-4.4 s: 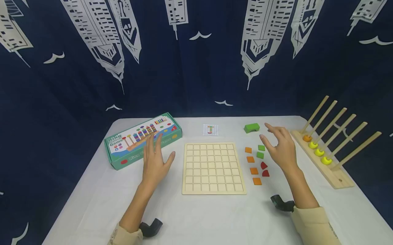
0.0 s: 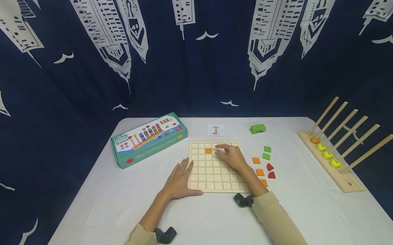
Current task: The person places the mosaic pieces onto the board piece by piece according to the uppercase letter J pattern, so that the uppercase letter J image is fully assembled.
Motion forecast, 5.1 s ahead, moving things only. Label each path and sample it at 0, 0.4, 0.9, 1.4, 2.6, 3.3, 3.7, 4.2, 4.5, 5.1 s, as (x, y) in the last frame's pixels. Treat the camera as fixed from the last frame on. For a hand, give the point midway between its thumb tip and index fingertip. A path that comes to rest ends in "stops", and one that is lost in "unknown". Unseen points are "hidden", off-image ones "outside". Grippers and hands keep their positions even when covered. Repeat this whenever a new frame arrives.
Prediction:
green square tile: (268, 149) (268, 149) (268, 149) (267, 149) (231, 143) (216, 150) stops
right hand: (220, 150) (246, 149) (271, 145) (275, 150) (239, 143) (223, 149) (222, 150) (228, 151) (246, 152) (262, 158)

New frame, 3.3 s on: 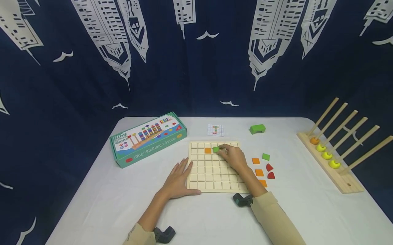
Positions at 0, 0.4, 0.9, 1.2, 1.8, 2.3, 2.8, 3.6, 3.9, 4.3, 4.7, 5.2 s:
orange square tile: (255, 161) (255, 161) (255, 161) (255, 161) (255, 161) (255, 160) (238, 151) (222, 150) stops
right hand: (222, 149) (222, 150) (227, 151) (246, 152) (261, 159) (260, 160) (244, 151) (228, 149) stops

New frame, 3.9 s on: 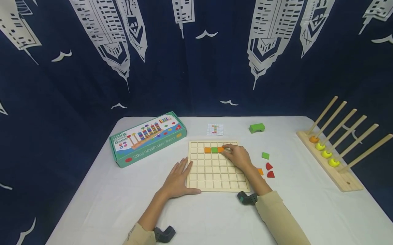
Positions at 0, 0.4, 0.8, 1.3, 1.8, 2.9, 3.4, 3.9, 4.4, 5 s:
right hand: (226, 149) (226, 149) (227, 149) (226, 149) (220, 150) (269, 152) (273, 156) (272, 157) (269, 158) (263, 169)

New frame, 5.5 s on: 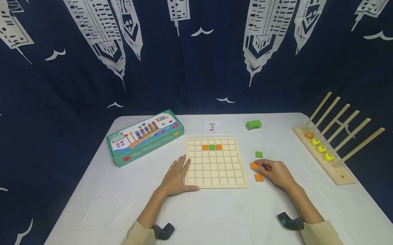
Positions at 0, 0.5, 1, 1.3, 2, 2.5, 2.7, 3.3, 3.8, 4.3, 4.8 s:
orange square tile: (254, 166) (234, 163) (214, 155) stops
green square tile: (259, 154) (259, 154) (259, 154) (259, 154) (259, 154) (259, 154) (259, 154) (259, 155) (255, 155) (235, 157) (218, 159)
right hand: (259, 167) (238, 163) (219, 154) (216, 152) (218, 152) (246, 153) (257, 152) (263, 156) (261, 156) (239, 157) (222, 160)

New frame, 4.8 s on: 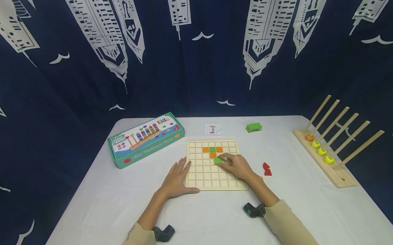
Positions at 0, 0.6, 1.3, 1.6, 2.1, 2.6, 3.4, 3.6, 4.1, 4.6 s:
orange square tile: (262, 179) (262, 179) (262, 179) (262, 179) (262, 179) (259, 179) (251, 171) (242, 169) (221, 170) (215, 168)
right hand: (222, 161) (219, 161) (220, 161) (221, 161) (252, 164) (264, 177) (257, 172) (248, 171) (226, 170) (220, 169)

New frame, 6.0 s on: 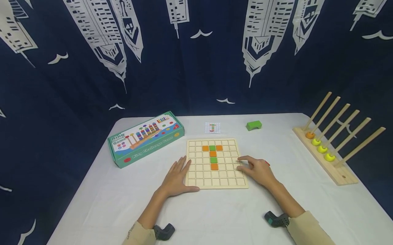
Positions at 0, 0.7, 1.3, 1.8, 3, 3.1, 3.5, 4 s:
red quarter-circle tile: hidden (266, 164) (258, 163) (254, 164) (214, 173) stops
right hand: (242, 164) (270, 165) (266, 163) (259, 164) (218, 174) (218, 173) (219, 173) (247, 169)

